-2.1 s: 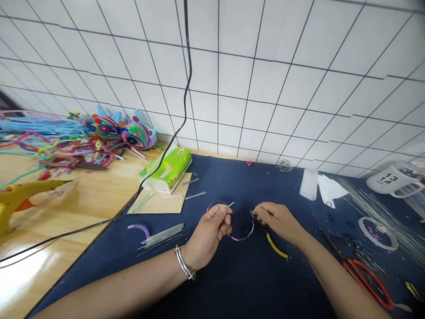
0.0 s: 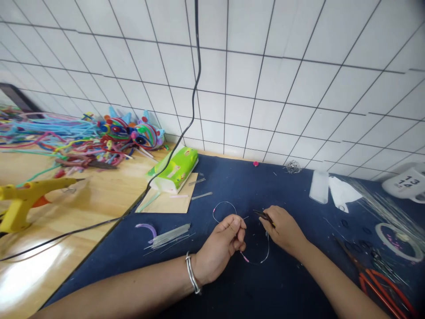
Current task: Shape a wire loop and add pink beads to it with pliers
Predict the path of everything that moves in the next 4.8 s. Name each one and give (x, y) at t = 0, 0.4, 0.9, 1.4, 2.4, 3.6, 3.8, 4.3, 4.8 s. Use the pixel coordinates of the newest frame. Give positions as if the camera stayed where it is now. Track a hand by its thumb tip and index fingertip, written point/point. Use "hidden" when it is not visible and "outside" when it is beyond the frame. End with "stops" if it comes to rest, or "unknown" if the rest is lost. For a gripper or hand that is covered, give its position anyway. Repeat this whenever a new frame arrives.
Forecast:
wire loop with pink beads: (254, 241) (252, 238) (250, 241) (248, 247) (245, 254) (259, 270) (261, 271) (248, 230) (244, 222)
yellow-handled pliers: (268, 218) (266, 219) (266, 235) (264, 245) (265, 240) (270, 230) (271, 230) (265, 217) (274, 217)
left hand: (239, 218)/(245, 228) (239, 217)/(244, 226) (239, 215)/(244, 224) (241, 216)/(243, 228) (244, 221)/(243, 233) (246, 229)/(247, 241) (248, 230)/(249, 242) (235, 213)/(240, 220) (231, 210)/(238, 214)
right hand: (264, 217)/(265, 219) (262, 220)/(264, 222) (263, 222)/(261, 243) (263, 228)/(260, 253) (261, 230)/(263, 252) (267, 234)/(270, 227) (268, 234)/(270, 225) (263, 220)/(262, 210) (258, 218)/(251, 220)

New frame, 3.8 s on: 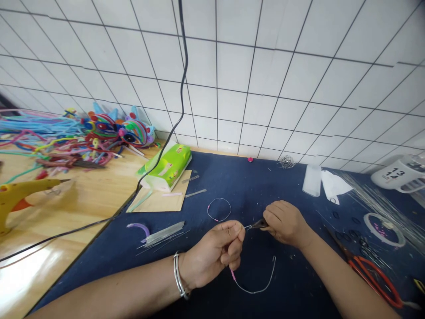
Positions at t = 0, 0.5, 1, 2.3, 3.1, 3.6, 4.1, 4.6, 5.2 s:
wire loop with pink beads: (253, 264) (241, 225) (238, 218) (243, 234) (244, 231) (246, 232) (247, 237) (248, 234) (237, 232)
yellow-handled pliers: (265, 224) (259, 212) (267, 211) stops
left hand: (241, 226)/(242, 237) (228, 209)/(234, 216) (225, 206)/(232, 210) (235, 223)/(237, 228) (234, 221)/(239, 222) (240, 221)/(241, 226) (243, 224)/(243, 228) (240, 223)/(241, 226) (236, 219)/(241, 219)
right hand: (261, 228)/(263, 219) (257, 215)/(256, 206) (252, 213)/(244, 215) (248, 225)/(241, 230) (251, 222)/(243, 226) (252, 224)/(242, 219) (253, 227)/(244, 219) (255, 226)/(247, 216) (249, 225)/(241, 223)

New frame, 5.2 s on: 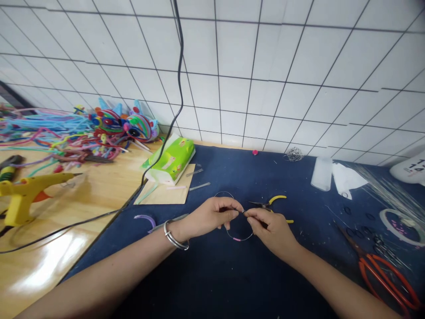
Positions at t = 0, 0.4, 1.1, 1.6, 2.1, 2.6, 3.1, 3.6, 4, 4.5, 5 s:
wire loop with pink beads: (240, 226) (237, 228) (235, 213) (237, 214) (240, 224) (240, 225) (232, 214) (223, 203) (222, 202) stops
yellow-handled pliers: (272, 206) (272, 206) (271, 209) (268, 209) (260, 214) (260, 213) (262, 209) (261, 208) (263, 203) (264, 200) (264, 200)
left hand: (239, 213)/(244, 213) (240, 217)/(245, 216) (232, 199)/(236, 198) (231, 198)/(236, 198) (237, 206)/(241, 208) (237, 208)/(240, 210) (232, 199)/(235, 203) (223, 191)/(226, 190) (214, 196)/(212, 193) (213, 192)/(210, 194) (212, 192)/(211, 192)
right hand: (252, 220)/(245, 217) (249, 222)/(243, 223) (265, 216)/(268, 193) (259, 210)/(264, 203) (254, 217)/(257, 209) (257, 216)/(256, 211) (259, 212)/(259, 206) (259, 211)/(259, 203) (260, 207)/(261, 199) (228, 198)/(233, 195) (231, 196)/(232, 195)

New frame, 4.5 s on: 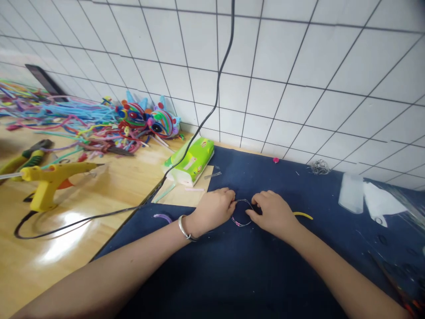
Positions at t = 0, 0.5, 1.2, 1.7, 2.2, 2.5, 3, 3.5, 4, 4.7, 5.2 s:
wire loop with pink beads: (242, 213) (241, 212) (241, 212) (242, 212) (242, 212) (241, 211) (241, 211) (240, 212) (241, 211) (244, 214) (253, 236)
yellow-handled pliers: (287, 216) (287, 216) (287, 216) (287, 216) (287, 216) (287, 216) (287, 216) (287, 216) (287, 216) (287, 216) (289, 227)
left hand: (235, 202)/(231, 203) (233, 202)/(232, 201) (230, 201)/(232, 202) (229, 201)/(232, 203) (236, 206)/(234, 202) (232, 202)/(233, 203) (232, 202)/(233, 202) (238, 200)/(236, 201) (240, 201)/(240, 200) (244, 202)/(246, 205) (252, 218)/(253, 220)
right hand: (250, 210)/(256, 207) (254, 208)/(254, 207) (256, 207)/(254, 208) (256, 207)/(254, 208) (255, 207)/(254, 208) (255, 207)/(255, 208) (255, 207)/(254, 208) (252, 208)/(254, 208) (253, 206)/(253, 208) (256, 205)/(253, 207) (291, 239)/(290, 219)

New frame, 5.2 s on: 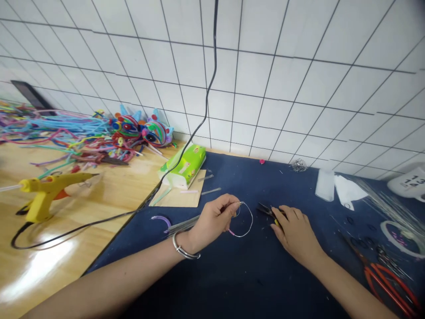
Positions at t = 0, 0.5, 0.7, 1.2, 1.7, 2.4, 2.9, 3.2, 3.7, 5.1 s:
wire loop with pink beads: (240, 220) (244, 224) (243, 222) (239, 224) (244, 225) (249, 216) (253, 220) (242, 223) (250, 239) (248, 220)
yellow-handled pliers: (274, 217) (273, 210) (271, 218) (271, 225) (270, 223) (270, 221) (269, 223) (272, 221) (264, 224) (269, 219)
left hand: (238, 205)/(240, 208) (240, 211)/(244, 212) (239, 210)/(244, 211) (238, 211)/(243, 215) (243, 209)/(243, 216) (240, 209)/(240, 212) (243, 212)/(243, 216) (242, 210)/(242, 214) (253, 224)/(255, 228) (258, 231)/(256, 230)
right hand: (274, 225)/(274, 209) (273, 217)/(267, 212) (268, 222)/(265, 212) (271, 228)/(267, 214) (269, 227)/(266, 212) (270, 225)/(268, 210) (270, 225)/(267, 211) (273, 223)/(271, 210) (259, 233)/(256, 224) (263, 224)/(260, 217)

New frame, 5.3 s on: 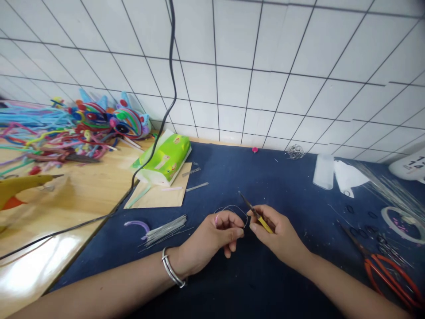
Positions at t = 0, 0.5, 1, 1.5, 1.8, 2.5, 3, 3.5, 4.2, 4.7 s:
wire loop with pink beads: (232, 218) (221, 208) (222, 208) (233, 191) (227, 195) (239, 202) (240, 208) (234, 206) (245, 221) (247, 224)
yellow-handled pliers: (260, 219) (262, 217) (262, 216) (258, 221) (254, 230) (252, 229) (266, 222) (279, 207) (260, 220) (259, 221)
left hand: (244, 230)/(243, 226) (234, 216)/(233, 213) (232, 215)/(236, 211) (230, 215)/(231, 201) (226, 212)/(232, 207) (228, 211)/(233, 213) (226, 207)/(231, 211) (224, 200)/(229, 203) (233, 215)/(238, 214) (235, 217)/(238, 219)
right hand: (255, 224)/(251, 214) (262, 222)/(261, 208) (262, 220)/(259, 207) (252, 230)/(250, 228) (249, 237)/(245, 239) (247, 239)/(244, 239) (260, 229)/(258, 219) (270, 213)/(270, 201) (262, 223)/(258, 211) (260, 224)/(258, 213)

